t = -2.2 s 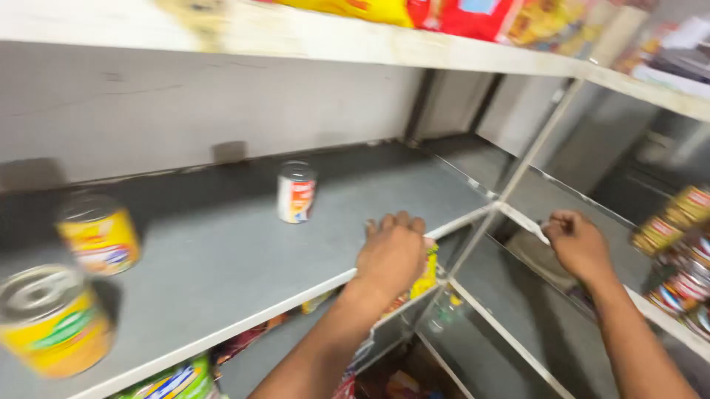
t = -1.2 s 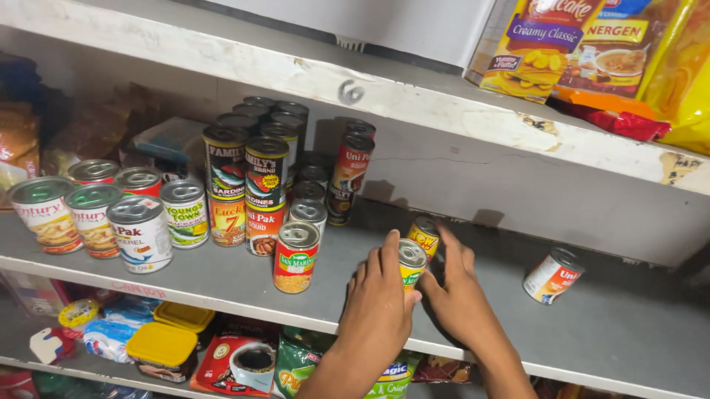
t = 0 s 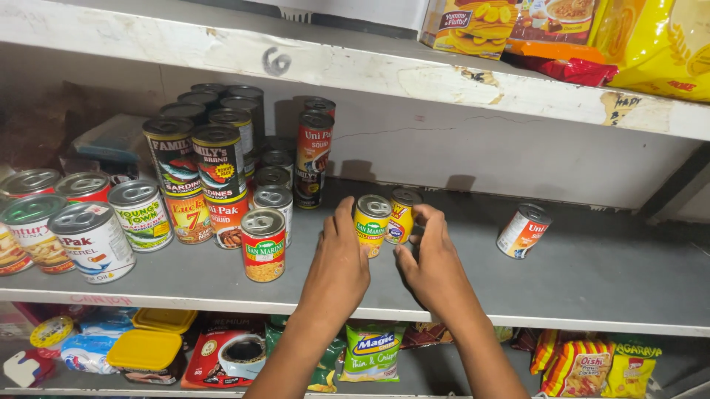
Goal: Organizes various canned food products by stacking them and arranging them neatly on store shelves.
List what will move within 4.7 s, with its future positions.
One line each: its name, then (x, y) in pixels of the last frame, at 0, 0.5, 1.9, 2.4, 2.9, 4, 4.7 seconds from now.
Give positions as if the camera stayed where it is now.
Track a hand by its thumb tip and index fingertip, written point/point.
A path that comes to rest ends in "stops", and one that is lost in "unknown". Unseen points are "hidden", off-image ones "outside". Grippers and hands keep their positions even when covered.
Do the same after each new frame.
orange Uni-Pak squid can: (522, 231) (522, 231) (309, 105) (297, 103) (306, 102) (315, 104) (573, 197)
orange Uni-Pak squid can: (314, 139) (314, 139) (296, 144) (291, 142) (295, 145) (295, 141) (485, 234)
yellow Wow Ulam can: (402, 216) (387, 212) stops
left hand: (366, 253)/(347, 199) (366, 253)/(346, 197) (358, 254)/(340, 204) (358, 255)/(340, 204) (356, 258)/(341, 208) (356, 256)/(338, 209) (412, 277)/(389, 229)
right hand: (396, 245)/(418, 208) (399, 244)/(415, 215) (308, 99)/(315, 87) (292, 95)/(304, 77) (292, 125)/(313, 101) (297, 133)/(317, 130) (535, 217)/(509, 213)

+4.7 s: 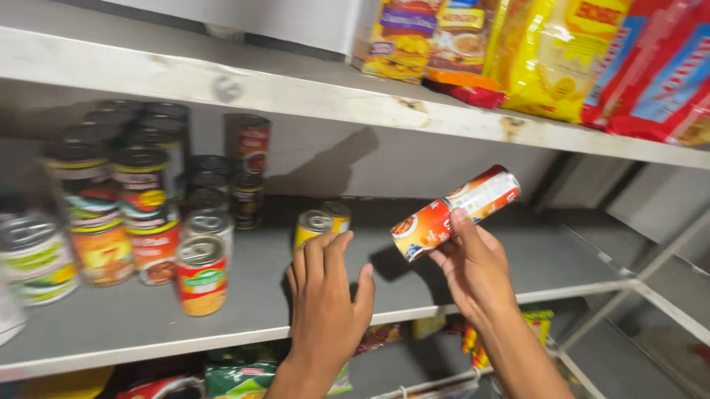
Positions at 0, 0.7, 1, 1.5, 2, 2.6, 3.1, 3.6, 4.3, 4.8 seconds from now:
orange Uni-Pak squid can: (485, 193) outside outside outside outside outside outside outside outside hidden
orange Uni-Pak squid can: (423, 229) outside outside hidden hidden hidden outside outside outside hidden
left hand: (366, 273)/(343, 232) (655, 325)/(653, 292) (614, 284)/(608, 266) (603, 269)/(604, 260) (602, 271)/(603, 254) (597, 275)/(597, 260) (597, 273)/(597, 264) (601, 272)/(600, 263) (593, 279)/(594, 268) (472, 262)/(480, 248)
right hand: (460, 211)/(439, 210) outside outside outside outside outside outside outside outside (596, 239)/(596, 238)

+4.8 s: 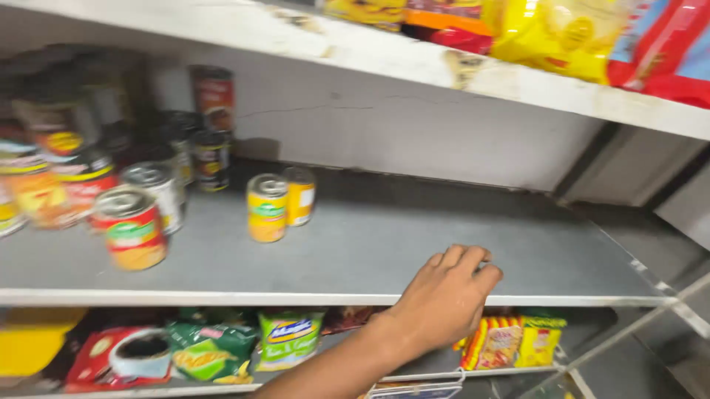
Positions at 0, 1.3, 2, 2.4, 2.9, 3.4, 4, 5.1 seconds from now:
orange Uni-Pak squid can: (214, 98) (213, 90) (272, 89) (283, 116) (290, 218) (296, 198) (310, 206) (302, 204)
red San Marino can: (131, 227) hidden (119, 203) (119, 206) (232, 242) (278, 257) (287, 260) (296, 261)
left hand: (475, 294)/(491, 278) (170, 218)/(165, 190) (127, 218)/(85, 153) (125, 221)/(80, 154) (236, 267)/(231, 196) (293, 274)/(291, 208) (299, 278)/(290, 245) (277, 274)/(271, 214)
right hand: (670, 273)/(668, 271) (222, 101)/(236, 75) (291, 69)/(298, 55) (310, 112)/(306, 92) (309, 220)/(329, 176) (308, 203)/(340, 162) (300, 248)/(316, 215) (271, 246)/(307, 233)

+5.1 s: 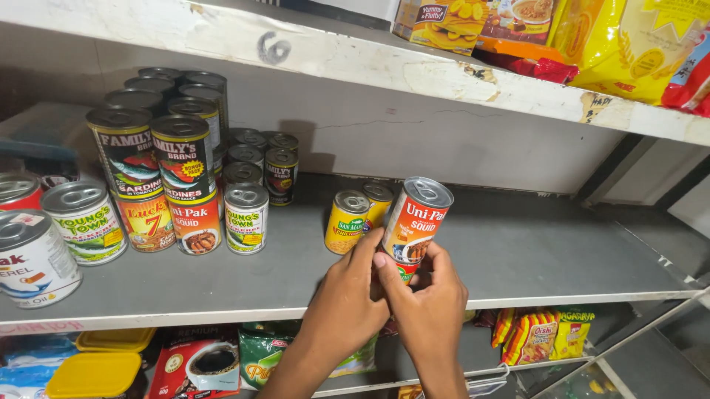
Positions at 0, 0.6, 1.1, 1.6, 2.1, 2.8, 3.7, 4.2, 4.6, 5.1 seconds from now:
orange Uni-Pak squid can: (416, 221) (692, 248) outside outside outside outside outside outside outside outside
red San Marino can: (403, 272) (611, 297) outside hidden hidden outside outside outside outside outside
left hand: (390, 284)/(377, 229) (508, 305)/(497, 234) (630, 303)/(618, 259) (624, 296)/(599, 262) (604, 302)/(586, 264) outside outside outside outside outside
right hand: (381, 258)/(407, 245) (499, 273)/(529, 254) outside outside outside outside outside outside outside outside

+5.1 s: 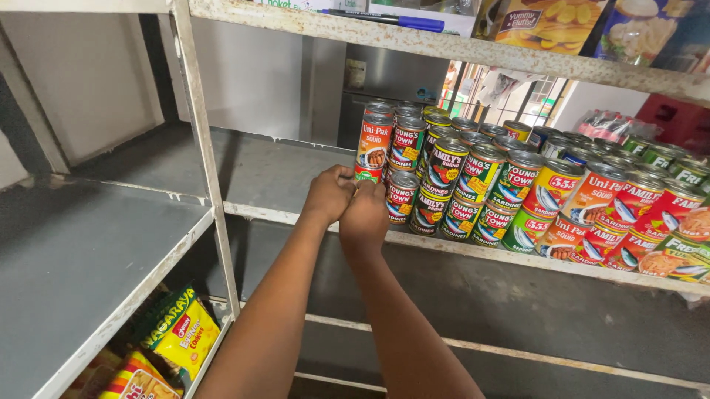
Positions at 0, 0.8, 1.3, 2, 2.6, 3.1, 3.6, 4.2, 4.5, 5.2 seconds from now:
orange Uni-Pak squid can: (374, 144) (399, 187) (399, 187) hidden hidden hidden hidden hidden hidden hidden
red San Marino can: (366, 176) (386, 227) (386, 227) hidden hidden hidden hidden hidden hidden hidden
left hand: (349, 182)/(350, 172) (320, 286)/(327, 239) outside unknown
right hand: (354, 188)/(360, 188) (335, 244)/(337, 229) outside unknown

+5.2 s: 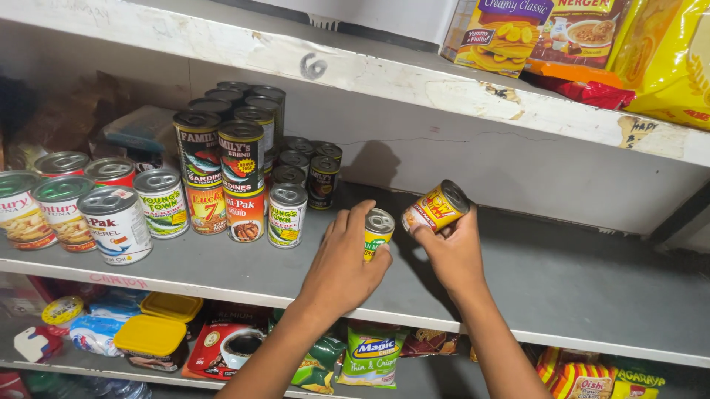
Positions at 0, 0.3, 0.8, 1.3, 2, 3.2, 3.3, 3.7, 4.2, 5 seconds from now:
yellow San Marino can: (377, 234) (377, 235) (377, 235) (372, 244) (372, 244) (365, 249) (365, 250) (384, 243) (598, 331) outside
yellow Wow Ulam can: (435, 208) (416, 229) (415, 229) (409, 237) (409, 237) (409, 237) (409, 237) (409, 237) (409, 237) hidden
white Young's Town mackerel can: (286, 215) (286, 215) (286, 215) (286, 215) (357, 189) (381, 195) (381, 196) (392, 185) (632, 276) outside
left hand: (384, 251)/(369, 200) (382, 254)/(367, 199) (373, 261)/(368, 201) (295, 227)/(279, 190) (366, 180)/(354, 164) (387, 237)/(374, 215) (385, 237)/(373, 215) (405, 233)/(388, 215) (640, 339)/(619, 294) outside
right hand: (416, 225)/(439, 203) (399, 242)/(423, 216) (407, 230)/(441, 197) (396, 243)/(405, 209) (388, 250)/(404, 208) (389, 247)/(405, 202) (390, 247)/(406, 203) (404, 252)/(421, 219) (579, 311)/(638, 301) outside

